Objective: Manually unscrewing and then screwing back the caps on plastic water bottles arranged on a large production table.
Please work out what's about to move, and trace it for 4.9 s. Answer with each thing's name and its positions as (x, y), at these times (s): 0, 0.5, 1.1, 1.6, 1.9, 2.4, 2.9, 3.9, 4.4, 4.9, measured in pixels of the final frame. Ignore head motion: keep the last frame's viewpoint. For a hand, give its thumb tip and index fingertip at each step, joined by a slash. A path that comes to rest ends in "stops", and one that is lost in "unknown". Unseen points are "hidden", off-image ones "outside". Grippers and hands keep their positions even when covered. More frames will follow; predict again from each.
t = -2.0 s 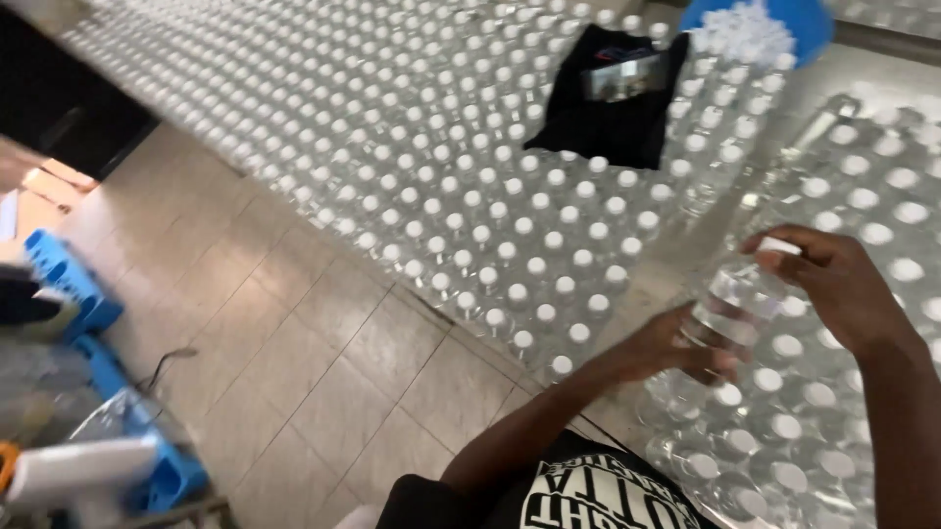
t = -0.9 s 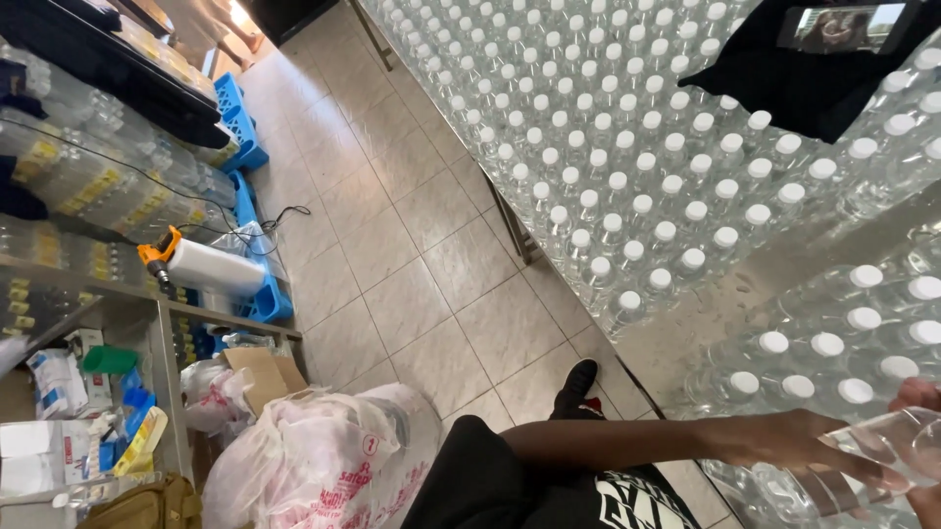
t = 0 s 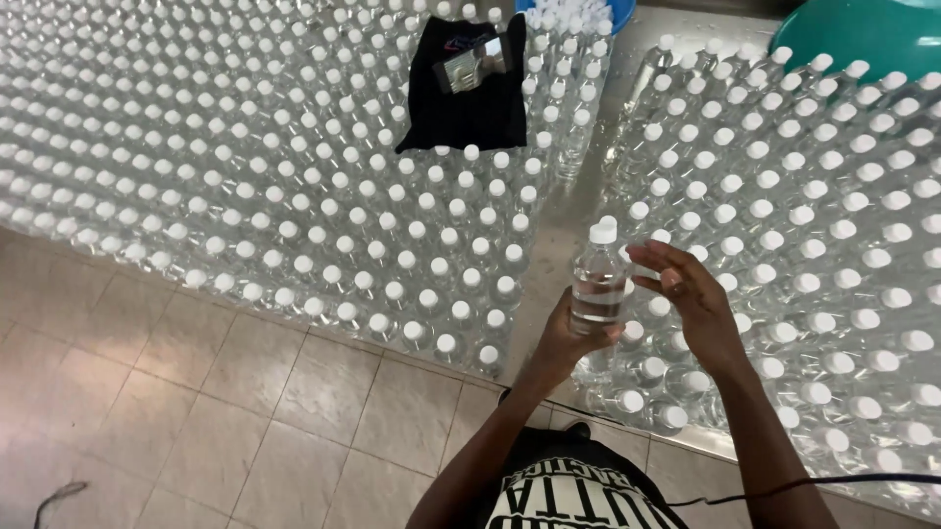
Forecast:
clear water bottle with white cap: (598, 282) (636, 332) (698, 320) (700, 355) (710, 318) (708, 332) (709, 374) (723, 380) (753, 398) (704, 385)
left hand: (627, 339)/(603, 292) (632, 354)/(658, 333) (723, 357)/(707, 327) (725, 371)/(732, 366) (736, 366)/(714, 337) (733, 381)/(693, 316) (723, 376)/(774, 391) (693, 353)/(769, 407) (749, 386)/(830, 433) (690, 363)/(770, 394)
right hand: (664, 269)/(643, 241) (676, 268)/(655, 237) (771, 258)/(735, 247) (780, 283)/(755, 271) (795, 273)/(750, 264) (745, 288)/(767, 295) (808, 308)/(788, 280) (833, 308)/(833, 292) (878, 318)/(878, 306) (784, 324)/(782, 281)

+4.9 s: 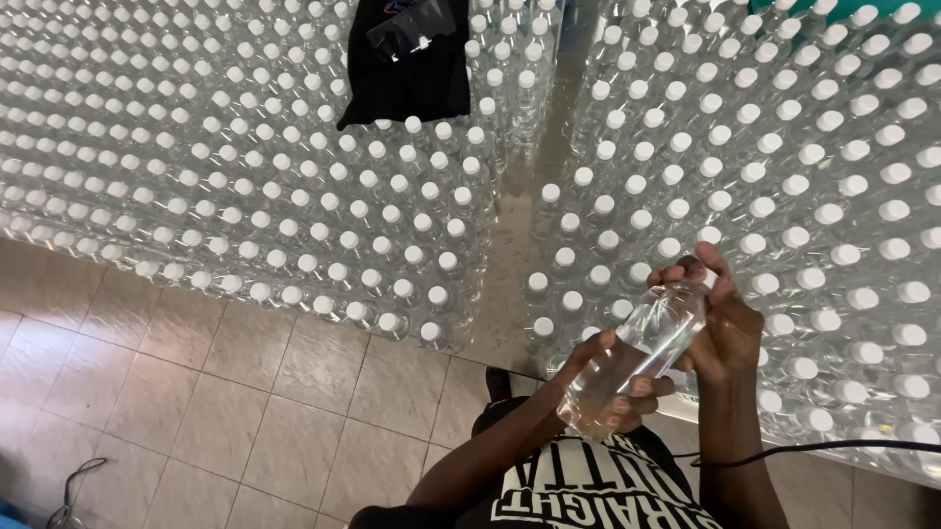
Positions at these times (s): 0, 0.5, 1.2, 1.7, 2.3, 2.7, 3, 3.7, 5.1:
clear water bottle with white cap: (637, 357) (649, 372) (619, 269) (526, 149) stops
clear water bottle with white cap: (544, 228) (544, 228) (544, 228) (544, 228) (544, 228) (535, 226) (533, 234) (682, 330) (693, 333)
left hand: (607, 339)/(682, 368) (634, 366)/(698, 386) (624, 300)/(592, 245) (446, 301)/(417, 257) (452, 329)/(449, 296) (484, 328)/(485, 294) (534, 326)/(519, 283) (693, 327)/(703, 330) (705, 374)/(700, 353)
right hand: (702, 296)/(700, 250) (734, 292)/(713, 276) (645, 243)/(637, 207) (521, 125)/(522, 111) (518, 115)/(514, 108) (535, 202)/(556, 201) (539, 211)/(542, 196) (725, 233)/(696, 243) (742, 265)/(709, 236)

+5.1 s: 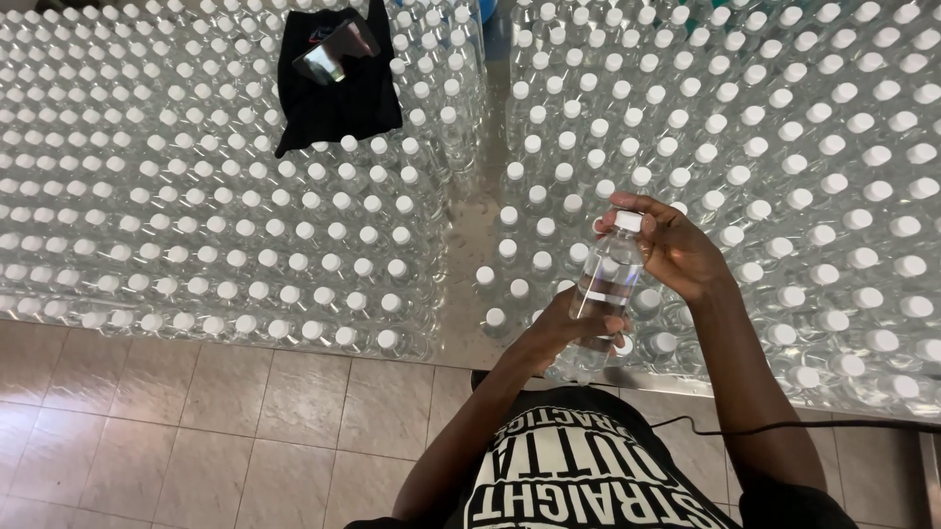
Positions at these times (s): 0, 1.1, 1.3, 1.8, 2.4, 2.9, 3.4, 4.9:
left hand: (622, 322)/(620, 306) (614, 285)/(620, 280) (615, 290)/(620, 279) (616, 299)/(621, 287) (597, 299)/(622, 294) (619, 305)/(624, 304) (606, 305)/(622, 312) (634, 313)/(640, 318)
right hand: (642, 217)/(614, 198) (629, 202)/(603, 184) (629, 200)/(599, 182) (632, 205)/(614, 196) (628, 207)/(608, 198) (653, 206)/(620, 200) (658, 222)/(636, 212) (665, 229)/(640, 207)

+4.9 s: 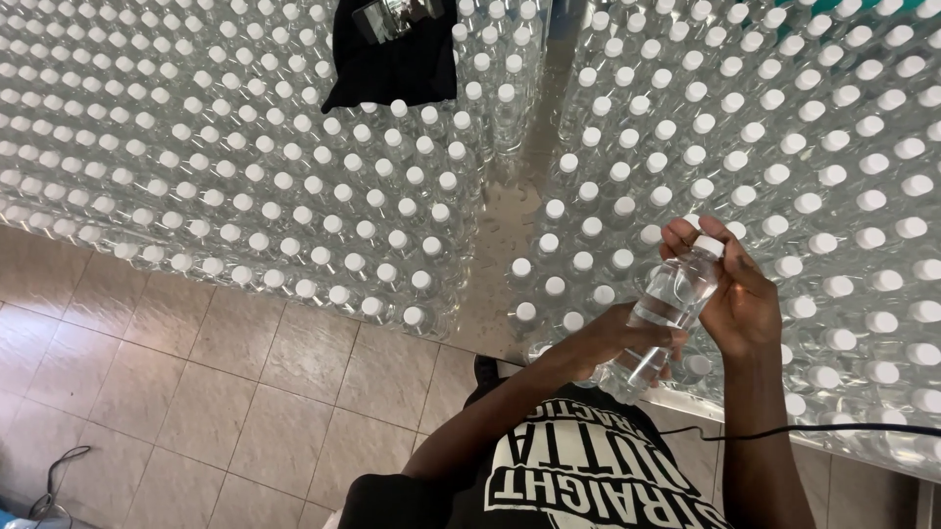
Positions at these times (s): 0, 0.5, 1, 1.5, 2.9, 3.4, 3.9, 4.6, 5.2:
clear water bottle with white cap: (668, 312) (660, 329) (652, 322) (670, 284) (660, 318) (646, 331) (647, 318) (603, 271) (501, 173)
left hand: (680, 336)/(681, 340) (645, 320)/(700, 344) (670, 332)/(679, 337) (692, 328)/(663, 296) (642, 308)/(696, 334) (640, 323)/(688, 344) (649, 337)/(678, 329) (611, 320)/(591, 241) (444, 317)/(409, 271)
right hand: (729, 253)/(703, 224) (740, 253)/(726, 234) (714, 249)/(709, 247) (720, 231)/(700, 220) (738, 231)/(718, 205) (711, 253)/(702, 233) (722, 237)/(681, 211) (622, 267)/(614, 227) (492, 155)/(500, 140)

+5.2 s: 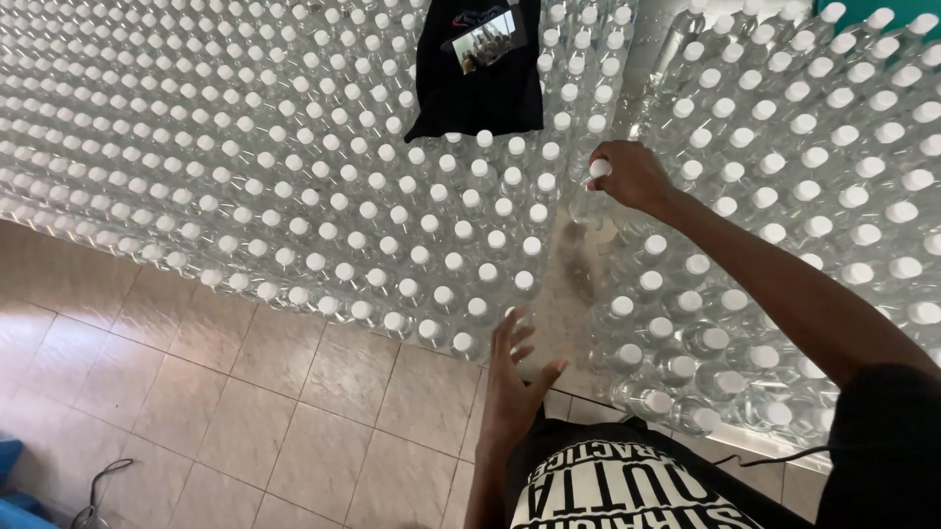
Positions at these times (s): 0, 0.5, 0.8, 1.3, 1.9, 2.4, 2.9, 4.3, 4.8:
clear water bottle with white cap: (585, 201) (571, 189) stops
clear water bottle with white cap: (637, 272) (637, 272) (637, 272) (622, 258) (675, 262) (756, 351) (754, 358) (772, 339) (790, 353)
left hand: (562, 360)/(518, 308) (516, 352)/(502, 316) (545, 359)/(535, 321) (579, 372)/(573, 334) (675, 350)/(631, 264) (805, 364)/(797, 343) (804, 357)/(794, 351) (822, 409)/(778, 332) (824, 425)/(806, 350)
right hand: (586, 185)/(594, 170) (578, 170)/(578, 154) (587, 188)/(592, 135) (629, 251)/(646, 242) (713, 274)/(713, 251) (832, 268)/(811, 252) (842, 302)/(803, 289) (915, 310)/(886, 281) (894, 332)/(852, 298)

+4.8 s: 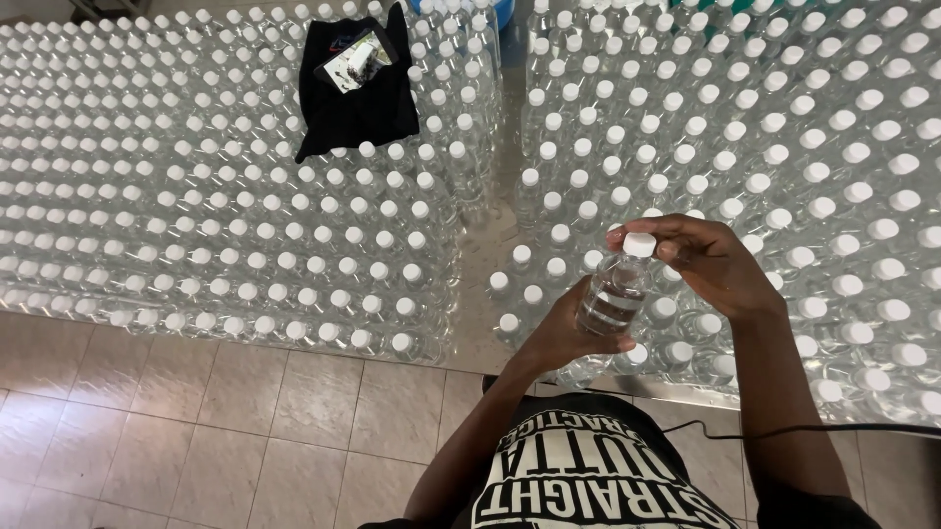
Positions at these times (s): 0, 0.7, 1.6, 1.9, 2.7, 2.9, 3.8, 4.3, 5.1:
clear water bottle with white cap: (617, 289) (603, 311) (596, 316) (585, 301) (592, 318) (589, 317) (592, 319) (589, 312) (590, 321)
left hand: (632, 343)/(626, 284) (617, 336)/(620, 300) (620, 326)/(624, 303) (601, 291)/(614, 285) (609, 313)/(632, 312) (615, 318)/(627, 308) (612, 316)/(633, 311) (591, 289)/(629, 316) (587, 302)/(627, 331)
right hand: (662, 251)/(633, 229) (641, 244)/(620, 224) (639, 243)/(632, 219) (674, 238)/(661, 230) (661, 226)/(635, 199) (649, 234)/(630, 208) (660, 234)/(642, 219) (676, 221)/(645, 195) (694, 230)/(663, 218)

